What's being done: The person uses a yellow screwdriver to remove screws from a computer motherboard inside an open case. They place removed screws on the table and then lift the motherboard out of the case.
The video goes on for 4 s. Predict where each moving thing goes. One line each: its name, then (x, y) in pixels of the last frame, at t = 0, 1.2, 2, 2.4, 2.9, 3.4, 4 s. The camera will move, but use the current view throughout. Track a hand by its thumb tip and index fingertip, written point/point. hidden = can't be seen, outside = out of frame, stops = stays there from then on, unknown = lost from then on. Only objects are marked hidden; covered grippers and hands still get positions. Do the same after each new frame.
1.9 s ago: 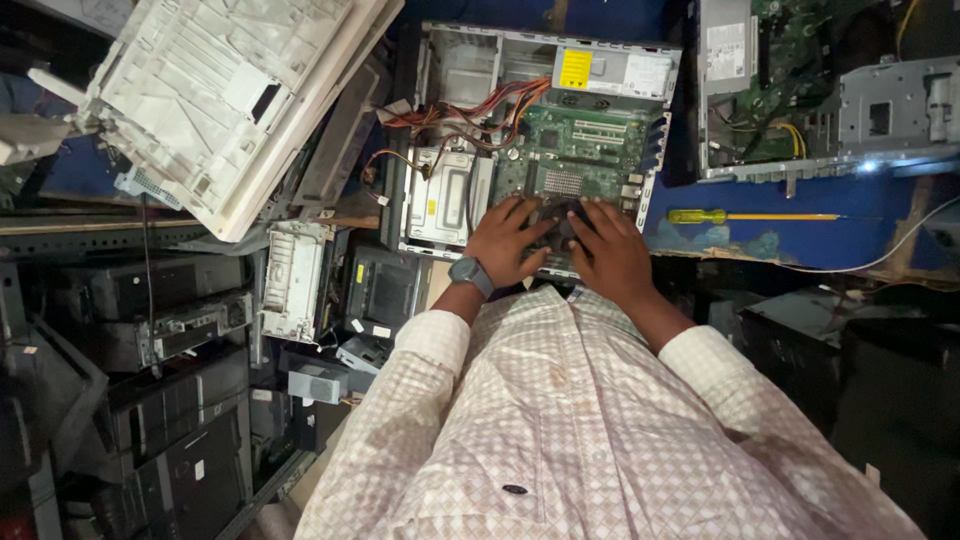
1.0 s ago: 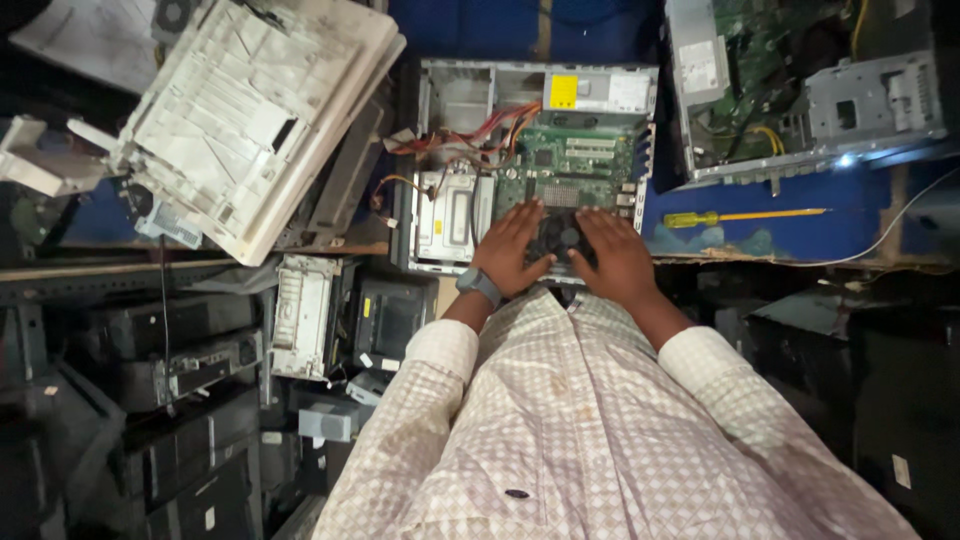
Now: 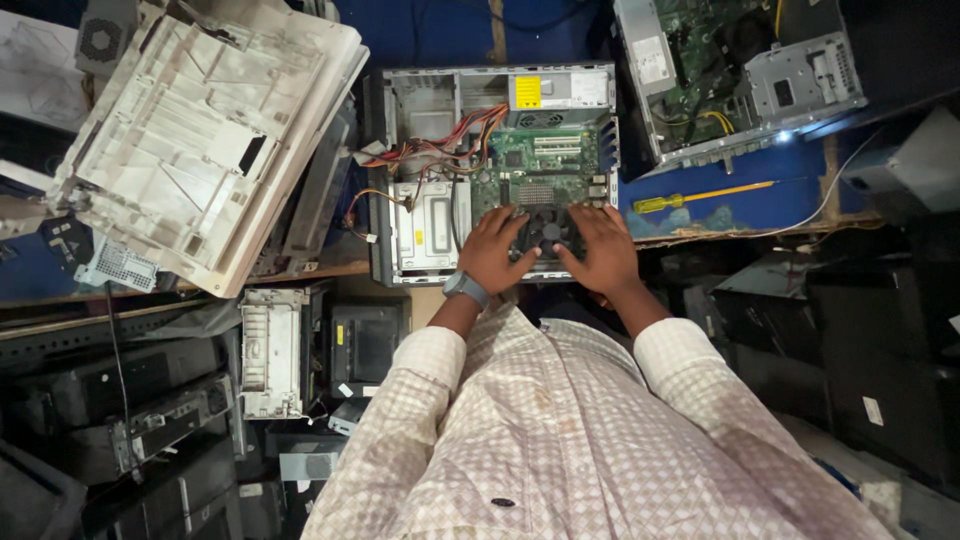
yellow screwdriver: (696, 197) (696, 197) (711, 207) (809, 226) (668, 197) (652, 184) (640, 206)
left hand: (535, 253)/(525, 216) (535, 245)/(519, 210) (514, 227)/(506, 210) (519, 225)/(523, 213) (617, 204)/(636, 182) (602, 202)/(616, 192) (598, 205)/(609, 200)
right hand: (557, 247)/(571, 207) (574, 257)/(576, 212) (723, 219)/(726, 201) (797, 235)/(856, 220) (662, 195)/(691, 167) (651, 178)/(672, 148) (633, 200)/(653, 168)

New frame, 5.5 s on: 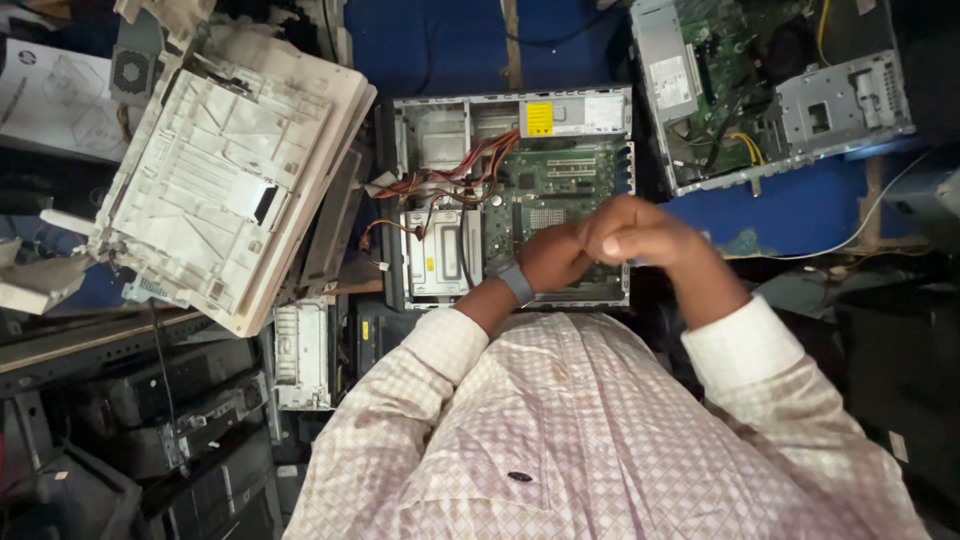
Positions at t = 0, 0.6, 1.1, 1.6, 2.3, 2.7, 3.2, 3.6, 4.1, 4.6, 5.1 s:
yellow screwdriver: hidden (611, 244) (608, 240) (611, 231) (596, 215) (598, 220) (601, 226) (608, 221) (624, 216) (623, 221) (627, 226)
left hand: (595, 256)/(603, 242) (591, 255)/(591, 242) (591, 255)/(596, 244) (591, 248)/(601, 224) (585, 239)/(589, 225) (584, 247)/(579, 238) (583, 239)/(583, 226) (588, 238)/(589, 225) (592, 240)/(605, 228) (604, 240)/(616, 204) (599, 241)/(613, 215)
right hand: (616, 245)/(636, 256) (628, 242)/(619, 266) (580, 271)/(609, 232) (607, 276)/(616, 230) (607, 243)/(597, 213) (590, 224)/(602, 242) (588, 265)/(600, 229) (580, 236)/(603, 228) (604, 231)/(619, 200) (614, 235)/(629, 206) (610, 242)/(631, 209)

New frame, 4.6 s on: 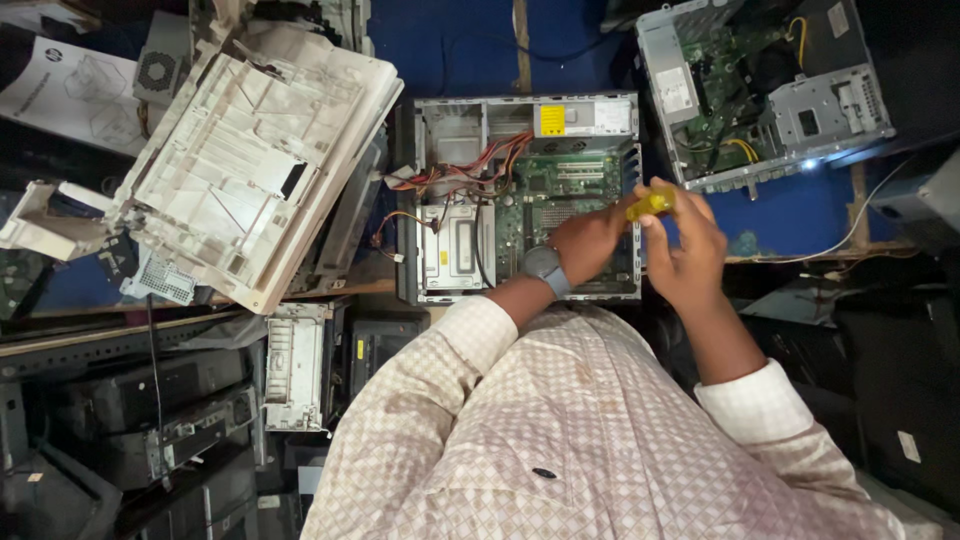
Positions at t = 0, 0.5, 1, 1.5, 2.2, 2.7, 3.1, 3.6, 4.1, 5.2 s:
yellow screwdriver: (645, 206) (650, 210) (637, 199) (639, 203) (651, 202) (643, 220) (588, 257) (589, 257) (575, 258) (585, 276)
left hand: (622, 230)/(633, 195) (618, 230)/(631, 205) (610, 231)/(631, 203) (622, 231)/(622, 214) (617, 229)/(630, 215) (616, 236)/(628, 214) (570, 286)/(572, 269) (574, 279)/(570, 267) (569, 275)/(572, 254) (565, 278)/(568, 258)
right hand: (641, 213)/(657, 183) (638, 219)/(658, 187) (632, 212)/(651, 178) (625, 222)/(647, 170) (627, 211)/(657, 165) (632, 231)/(667, 175) (584, 271)/(591, 216) (583, 274)/(584, 225) (571, 285)/(576, 237) (561, 288)/(567, 276)

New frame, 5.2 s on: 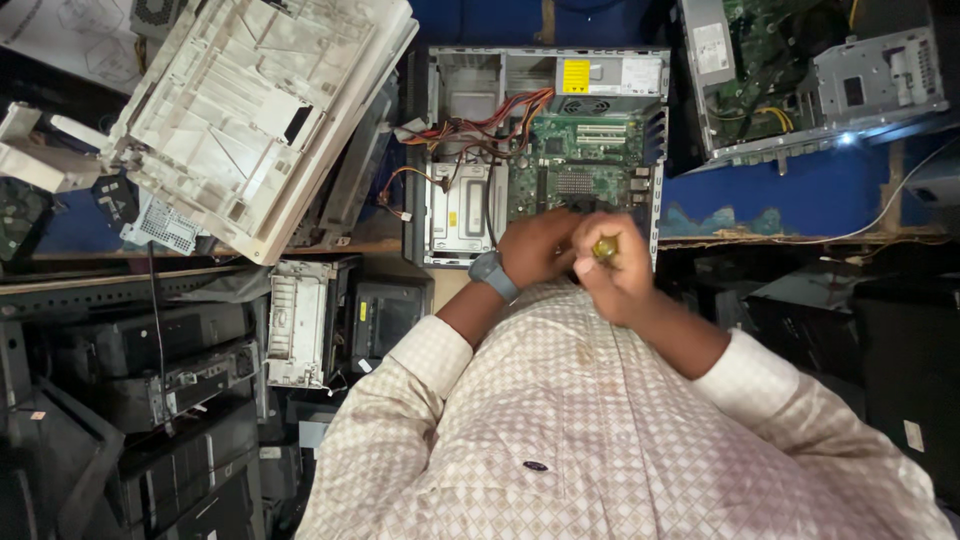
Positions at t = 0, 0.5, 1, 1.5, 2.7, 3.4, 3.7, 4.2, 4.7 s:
yellow screwdriver: (603, 247) (597, 237) (604, 261) (611, 286) (609, 259) (615, 257) (628, 249) (628, 264) (609, 273)
left hand: (580, 249)/(584, 228) (571, 253)/(581, 243) (577, 258)/(586, 233) (575, 266)/(584, 251) (580, 258)/(590, 247) (587, 256)/(588, 241) (581, 255)/(587, 246) (587, 261)/(593, 239) (582, 265)/(584, 245)
right hand: (579, 258)/(586, 245) (611, 216)/(587, 236) (600, 244)/(612, 269) (575, 299)/(596, 299) (582, 299)/(602, 258) (581, 294)/(600, 259) (609, 271)/(626, 266) (599, 282)/(619, 278) (565, 285)/(588, 266)

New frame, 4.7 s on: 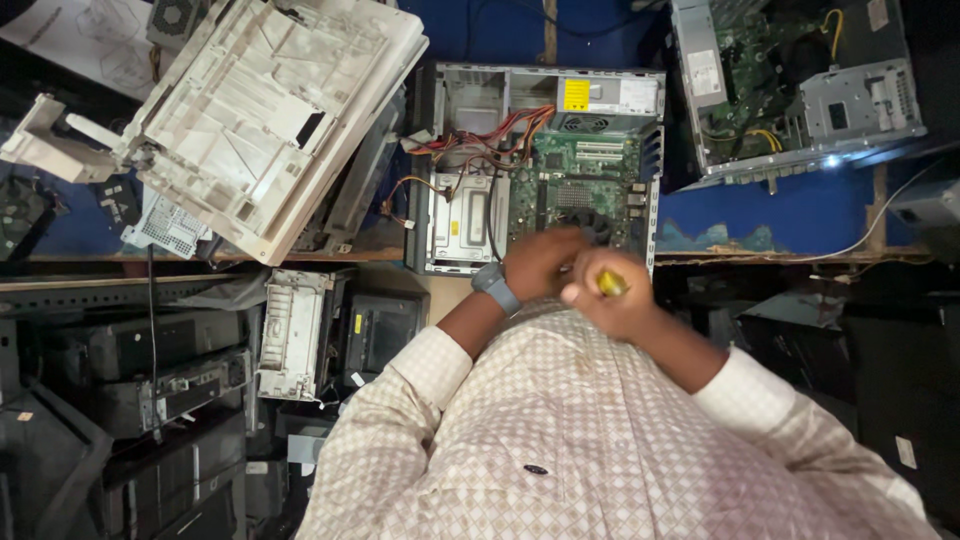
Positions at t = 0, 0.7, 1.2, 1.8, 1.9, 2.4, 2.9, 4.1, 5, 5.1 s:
yellow screwdriver: (607, 282) (616, 271) (620, 275) (594, 246) (592, 246) (584, 257) (654, 260) (639, 258) (656, 266) (660, 264)
left hand: (581, 275)/(583, 256) (579, 276)/(595, 257) (584, 279)/(594, 246) (580, 264)/(579, 248) (582, 264)/(579, 247) (574, 262)/(571, 248) (619, 275)/(632, 258) (621, 265)/(617, 256) (616, 272)/(629, 258) (618, 265)/(630, 256)
right hand: (565, 292)/(587, 274) (586, 298)/(613, 281) (567, 279)/(604, 280) (595, 274)/(593, 221) (588, 277)/(593, 236) (582, 280)/(580, 238) (691, 265)/(681, 228) (660, 282)/(656, 248) (659, 278)/(660, 261) (657, 296)/(670, 261)

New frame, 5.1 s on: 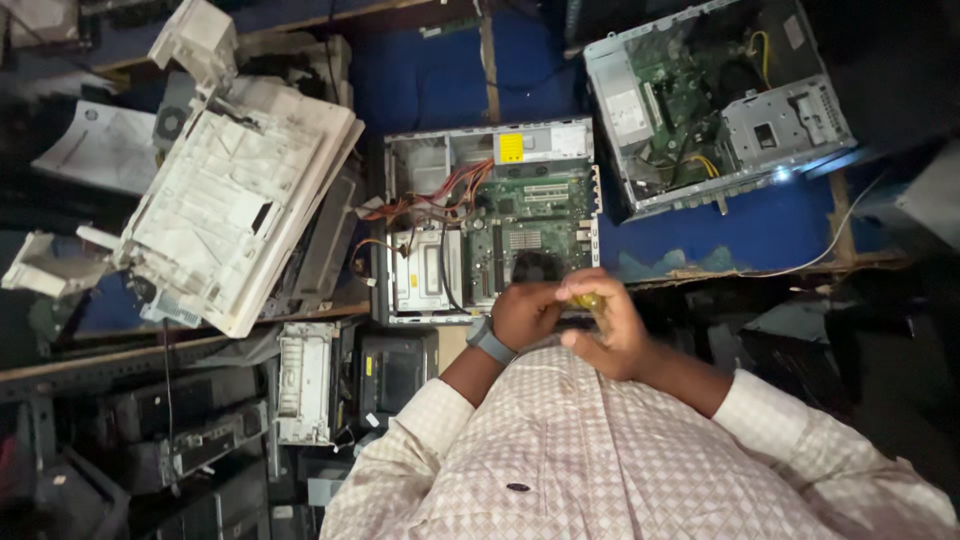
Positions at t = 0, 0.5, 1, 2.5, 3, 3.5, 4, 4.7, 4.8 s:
right hand: (566, 334)/(577, 300) (550, 273)/(565, 300) (580, 287)/(597, 310) (574, 290)/(591, 315) (571, 310)/(585, 323) (542, 316)/(567, 296) (562, 292)/(587, 281) (567, 302)/(587, 294) (574, 314)/(564, 294)

